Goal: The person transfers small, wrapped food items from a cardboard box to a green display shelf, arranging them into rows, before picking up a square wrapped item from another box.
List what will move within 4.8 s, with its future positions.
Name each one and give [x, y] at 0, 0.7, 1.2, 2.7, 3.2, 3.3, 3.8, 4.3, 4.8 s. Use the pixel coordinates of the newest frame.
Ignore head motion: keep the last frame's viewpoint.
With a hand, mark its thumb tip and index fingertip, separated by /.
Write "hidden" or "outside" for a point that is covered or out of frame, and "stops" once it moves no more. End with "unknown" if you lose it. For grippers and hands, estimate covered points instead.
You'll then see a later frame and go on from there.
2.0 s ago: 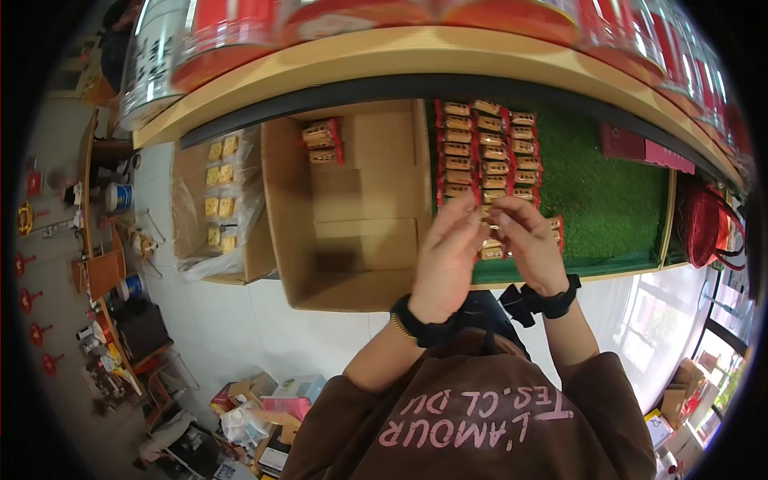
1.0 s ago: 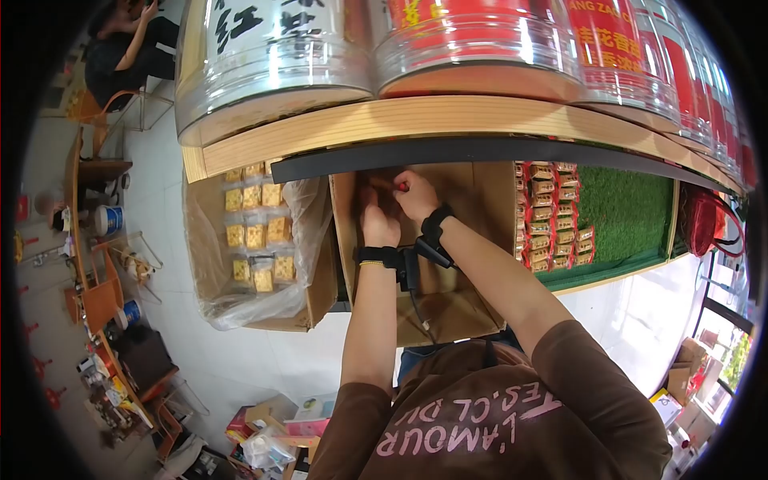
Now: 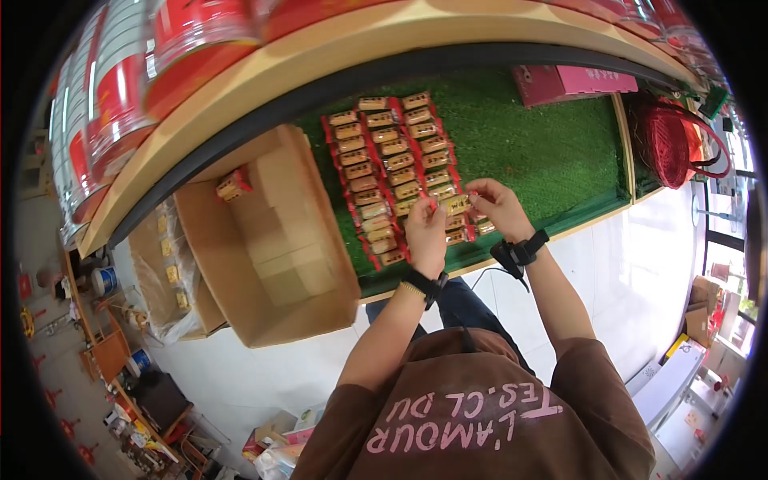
red-edged wrapped snack bar: [454, 205] [473, 183] [469, 185] [475, 185] stops
red-edged wrapped snack bar: [232, 184] [232, 184] [232, 184] [239, 211] [286, 220] [333, 216] [474, 166] [468, 168] [468, 172]
left hand: [442, 208]/[438, 201] [472, 195]/[459, 186] [449, 224]/[451, 213] [221, 221]/[228, 212] [260, 236]/[265, 227] [307, 232]/[310, 222] [469, 189]/[462, 179] [474, 199]/[468, 193] [483, 220]/[472, 210]
right hand: [472, 198]/[468, 189] [487, 179]/[485, 170] [473, 180]/[474, 170] [235, 216]/[229, 205] [289, 220]/[283, 207] [343, 210]/[335, 197] [488, 163]/[485, 156] [482, 164]/[477, 158] [478, 177]/[471, 163]

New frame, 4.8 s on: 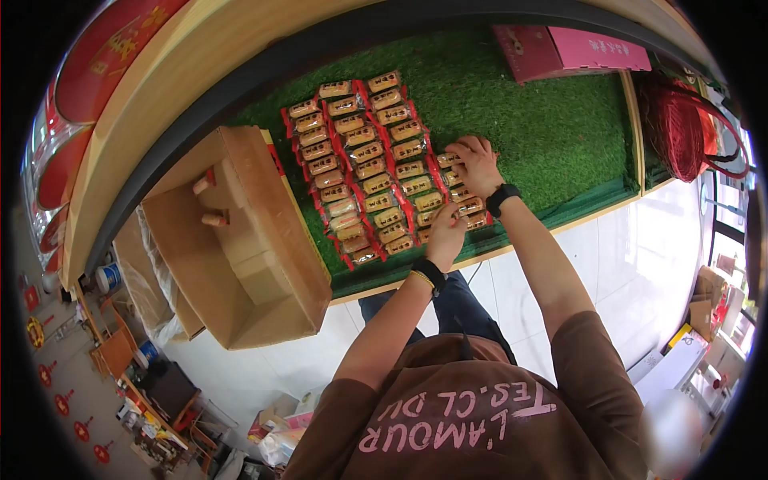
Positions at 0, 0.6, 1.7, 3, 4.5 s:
red-edged wrapped snack bar: [215, 218] [215, 218] [216, 226] [432, 159] [448, 141]
left hand: [464, 216]/[453, 203] [419, 238]/[422, 223] [204, 231]/[210, 220] [410, 171]/[406, 163] [156, 273]/[163, 250]
right hand: [458, 166]/[449, 151] [446, 179]/[443, 161] [219, 233]/[214, 219] [451, 157]/[444, 140] [172, 257]/[168, 250]

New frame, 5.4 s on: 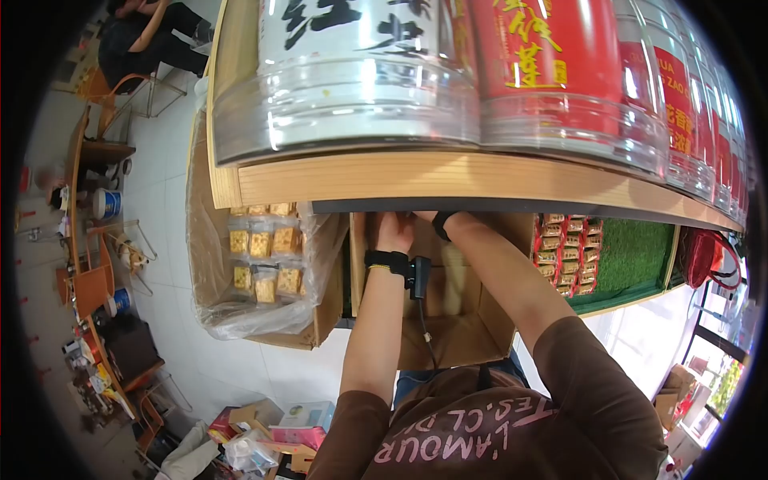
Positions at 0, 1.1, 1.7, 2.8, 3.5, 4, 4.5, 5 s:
red-edged wrapped snack bar: hidden [596, 261] [601, 217] stops
square cracker in clear wrapper: [286, 241] [286, 241] [286, 241] [286, 241] [286, 241] [286, 241] [286, 241] [304, 245]
left hand: [387, 191]/[397, 183] [593, 270]/[589, 263] [600, 224]/[597, 216] [579, 340]/[577, 332] [396, 450]/[400, 443] [330, 423]/[332, 414] [205, 327]/[211, 312] [283, 232]/[297, 228]
right hand: [407, 185]/[402, 172] [611, 257]/[605, 244] [609, 221]/[608, 210] [576, 347]/[573, 341] [402, 452]/[399, 443] [356, 431]/[347, 415] [272, 368]/[275, 334] [295, 255]/[302, 239]

